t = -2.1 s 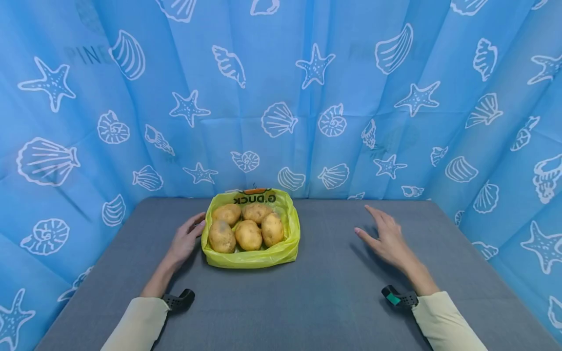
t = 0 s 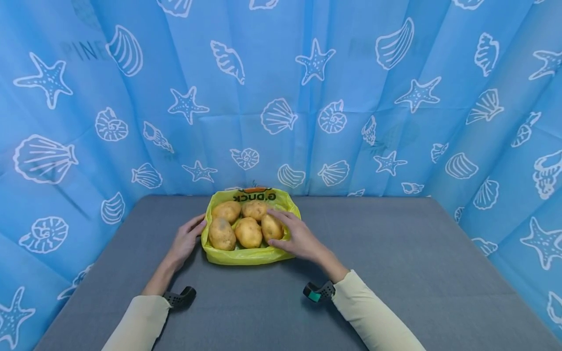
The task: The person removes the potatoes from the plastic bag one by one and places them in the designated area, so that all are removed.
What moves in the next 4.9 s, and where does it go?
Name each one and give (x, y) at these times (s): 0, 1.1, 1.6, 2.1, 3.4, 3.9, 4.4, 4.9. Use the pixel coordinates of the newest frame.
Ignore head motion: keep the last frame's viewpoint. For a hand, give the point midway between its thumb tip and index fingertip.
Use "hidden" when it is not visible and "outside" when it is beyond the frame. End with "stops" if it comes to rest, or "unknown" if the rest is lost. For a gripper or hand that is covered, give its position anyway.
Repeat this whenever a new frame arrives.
yellow potato: (272, 226) (282, 209) (310, 197) (325, 206) (317, 213) stops
right hand: (273, 226) (284, 207) (310, 196) (325, 203) (317, 210) stops

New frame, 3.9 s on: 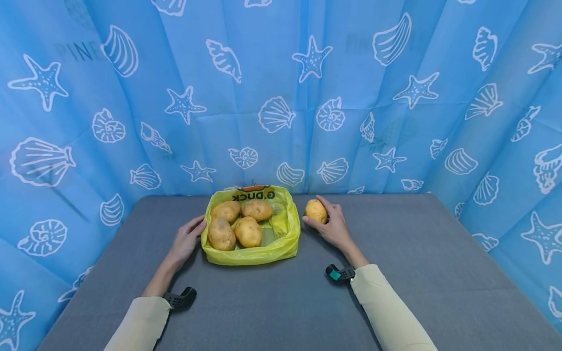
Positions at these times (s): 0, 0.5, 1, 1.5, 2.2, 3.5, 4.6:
right hand: (317, 207) (318, 206) (317, 207) (315, 209) (316, 208) (290, 202) (254, 220)

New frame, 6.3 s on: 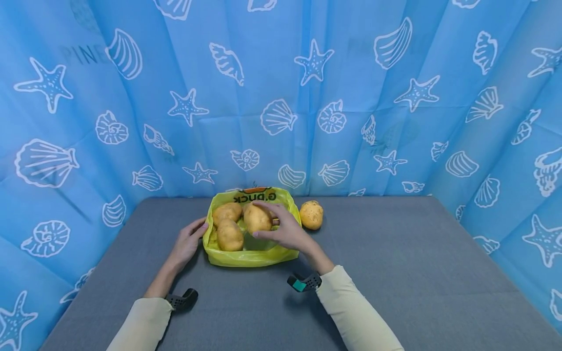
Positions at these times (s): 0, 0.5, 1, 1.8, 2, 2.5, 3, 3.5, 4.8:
yellow potato: (256, 219) (288, 198) (320, 194) (335, 209) stops
right hand: (258, 218) (290, 195) (321, 190) (338, 203) (337, 206) (337, 207) (339, 206) (342, 204) (313, 193)

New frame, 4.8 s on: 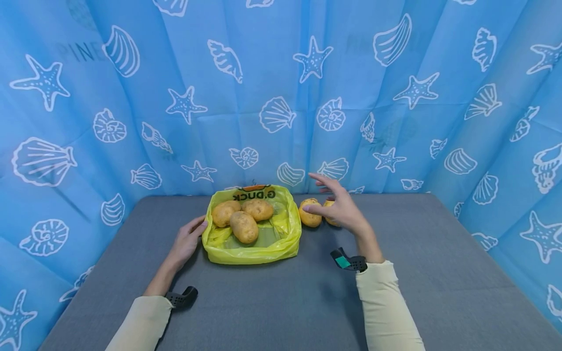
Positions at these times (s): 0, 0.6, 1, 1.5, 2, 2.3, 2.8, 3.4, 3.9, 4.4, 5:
yellow potato with a gray patch: (244, 227) (244, 227) (244, 227) (244, 227) (244, 227) (242, 229) (240, 229) (247, 221) (281, 204) (336, 194) (362, 196)
right hand: (312, 191) (292, 198) (278, 205) (258, 214) (246, 221) (241, 227) (238, 231) (243, 222) (279, 205) (335, 191) (363, 191)

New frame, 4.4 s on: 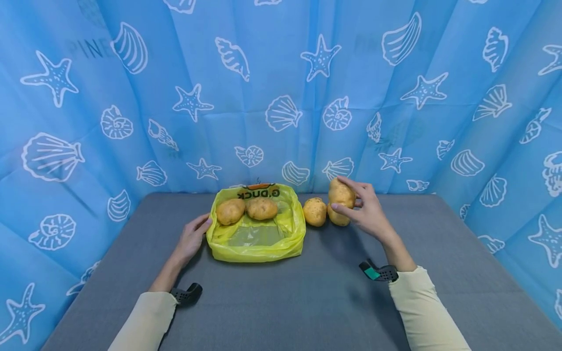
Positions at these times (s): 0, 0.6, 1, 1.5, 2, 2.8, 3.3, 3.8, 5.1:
yellow potato with a gray patch: (342, 194) (367, 196) (368, 205) (365, 211) stops
right hand: (341, 191) (369, 192) (370, 199) (368, 206) (368, 205) (368, 205) (368, 205) (370, 204) (338, 192)

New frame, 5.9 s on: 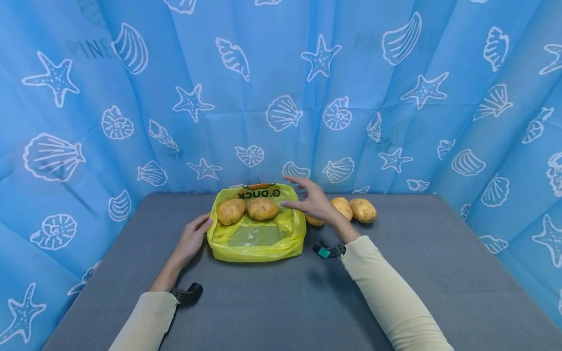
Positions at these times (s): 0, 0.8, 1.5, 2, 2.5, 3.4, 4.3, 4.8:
yellow potato: (263, 209) (263, 209) (259, 208) (258, 210) (258, 209) (295, 191) (357, 191) (374, 191)
right hand: (288, 190) (262, 198) (261, 206) (258, 209) (259, 207) (297, 189) (361, 187) (379, 187)

